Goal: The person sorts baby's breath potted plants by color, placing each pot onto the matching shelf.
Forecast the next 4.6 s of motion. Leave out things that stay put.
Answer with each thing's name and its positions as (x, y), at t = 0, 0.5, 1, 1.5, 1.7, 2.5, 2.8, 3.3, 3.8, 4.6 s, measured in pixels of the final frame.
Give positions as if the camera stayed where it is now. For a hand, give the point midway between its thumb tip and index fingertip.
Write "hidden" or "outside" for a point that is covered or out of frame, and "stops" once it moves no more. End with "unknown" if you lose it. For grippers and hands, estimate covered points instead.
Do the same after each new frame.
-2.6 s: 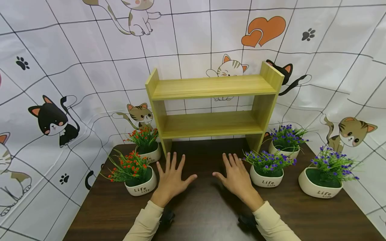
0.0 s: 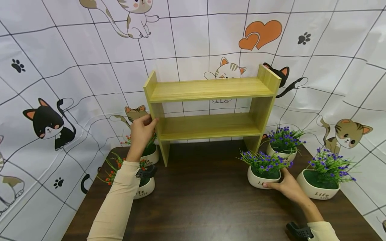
white pot with purple flowers: (264, 172) (263, 170) (260, 163) (252, 154) (248, 151) (223, 138) (215, 134) (200, 130) (192, 128) (184, 124)
right hand: (266, 172) (265, 171) (263, 166) (256, 156) (252, 152) (227, 142) (218, 138) (200, 134) (192, 132) (186, 125)

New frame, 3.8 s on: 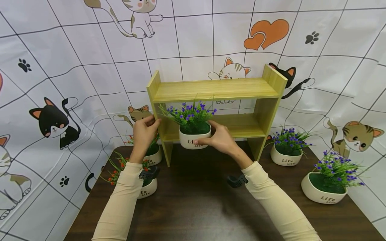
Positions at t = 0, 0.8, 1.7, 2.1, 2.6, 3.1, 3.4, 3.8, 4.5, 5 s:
white pot with purple flowers: (195, 129) (187, 125) (184, 120) stops
right hand: (196, 133) (189, 126) (186, 119) (186, 119) (197, 115) (223, 126) (241, 134) (273, 151) (332, 167) (354, 183)

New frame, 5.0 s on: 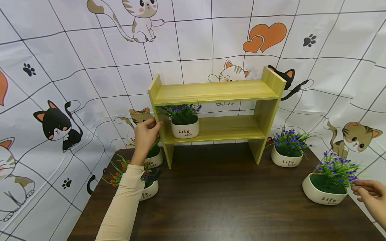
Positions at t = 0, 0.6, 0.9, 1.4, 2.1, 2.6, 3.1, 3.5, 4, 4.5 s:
white pot with purple flowers: (328, 182) (327, 182) (325, 183) (324, 185) (313, 168) (292, 149) (268, 137) (246, 129) (231, 125) (223, 123)
right hand: (354, 183) (327, 179) (324, 186) (318, 187) (312, 176) (293, 160) (268, 145) (247, 136) (233, 130) (226, 126)

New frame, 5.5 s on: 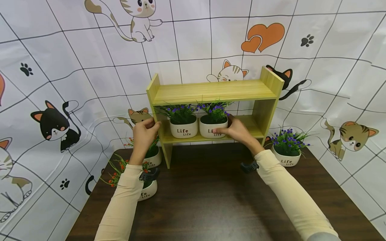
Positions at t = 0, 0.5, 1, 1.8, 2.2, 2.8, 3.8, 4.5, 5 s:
right hand: (217, 120) (215, 117) (215, 117) (229, 113) (238, 118) (270, 127) (314, 141) (302, 149) (290, 151)

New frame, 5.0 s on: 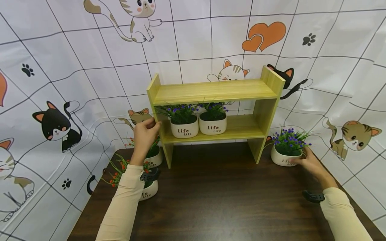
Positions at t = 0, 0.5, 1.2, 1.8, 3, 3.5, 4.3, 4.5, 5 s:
white pot with purple flowers: (288, 149) (286, 151) (287, 151) (290, 149) (296, 140) (290, 137) (272, 133) (268, 131) (258, 127)
right hand: (291, 151) (286, 155) (287, 155) (290, 152) (298, 151) (292, 148) (274, 140) (269, 138) (260, 131)

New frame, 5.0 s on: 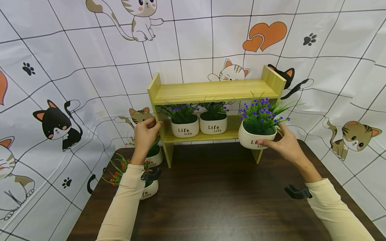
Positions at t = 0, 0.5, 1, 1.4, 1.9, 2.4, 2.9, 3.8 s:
white pot with purple flowers: (259, 127) (251, 124) (248, 122) (247, 119) (244, 117) stops
right hand: (260, 131) (256, 127) (249, 123) (249, 121) (246, 117) (246, 115) (245, 115) (269, 117)

